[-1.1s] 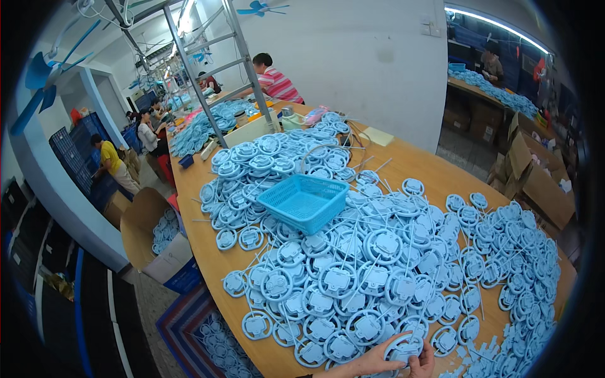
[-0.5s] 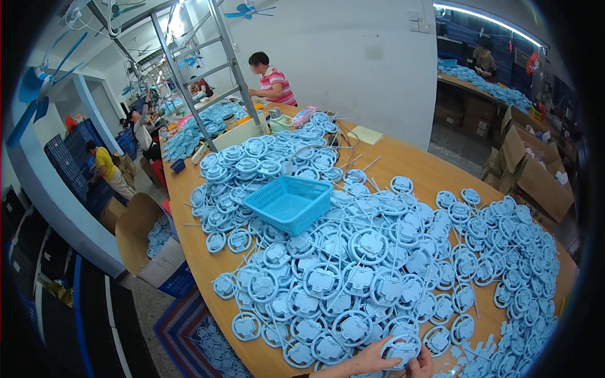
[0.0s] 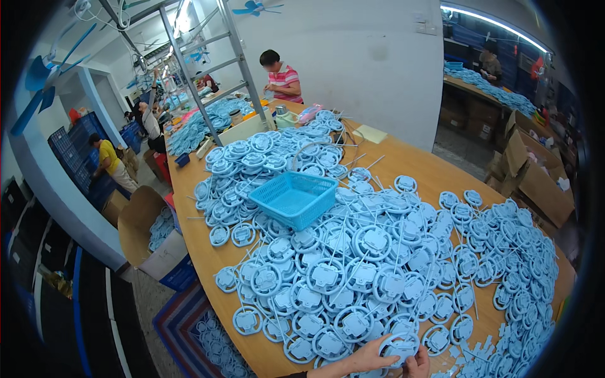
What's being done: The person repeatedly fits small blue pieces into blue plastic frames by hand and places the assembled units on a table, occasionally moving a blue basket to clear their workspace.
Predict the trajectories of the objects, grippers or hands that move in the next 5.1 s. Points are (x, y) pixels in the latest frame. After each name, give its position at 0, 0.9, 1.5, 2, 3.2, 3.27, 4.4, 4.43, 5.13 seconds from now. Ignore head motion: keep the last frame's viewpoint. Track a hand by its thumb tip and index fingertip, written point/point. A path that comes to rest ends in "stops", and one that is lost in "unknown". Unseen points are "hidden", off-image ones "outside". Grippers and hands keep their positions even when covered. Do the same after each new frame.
blue plastic basket: (294, 199) (294, 199) (294, 199) (294, 199) (386, 251) (400, 258) (475, 199) (478, 201) (549, 229)
round blue plastic frame: (399, 349) (337, 281) (326, 253) hidden hidden hidden hidden hidden hidden
heap of blue plastic frames: (508, 241) (508, 241) (508, 241) (508, 241) (508, 241) (508, 241) (512, 239) (514, 241) (519, 295)
left hand: (397, 357)/(400, 339) (341, 286)/(334, 268) (308, 266)/(300, 244) (291, 311)/(274, 290) (365, 325)/(374, 317) (377, 342)/(389, 336) (466, 284)/(476, 262) (465, 284)/(476, 263) (435, 352)/(466, 340)
right hand: (406, 358)/(410, 345) (402, 363)/(413, 345) (419, 366)/(426, 354) (420, 360)/(425, 349) (412, 337)/(424, 309) (425, 337)/(429, 311) (492, 215)/(488, 191) (495, 218)/(491, 193) (554, 267)/(570, 228)

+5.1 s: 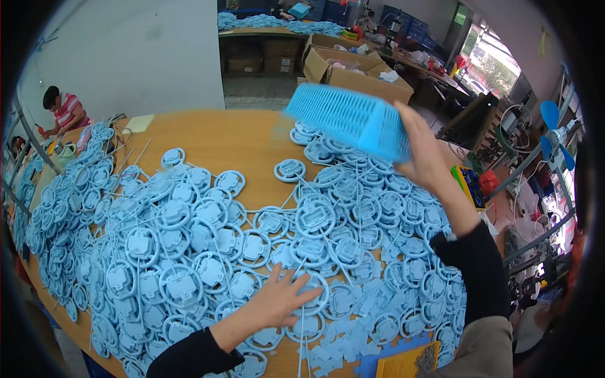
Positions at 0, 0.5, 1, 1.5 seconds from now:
blue plastic basket: (350, 121) (339, 107) (359, 153) (416, 125)
round blue plastic frame: (309, 294) (272, 277) (262, 265) (246, 265)
heap of blue plastic frames: (364, 208) (344, 190) (353, 220) (357, 205)
left hand: (294, 316)/(320, 289) (270, 294)/(266, 262) (271, 292)/(248, 250) (253, 286)/(222, 249)
right hand: (397, 159)/(397, 105) (355, 124)/(348, 96) (383, 182)/(365, 148) (423, 148)/(429, 121)

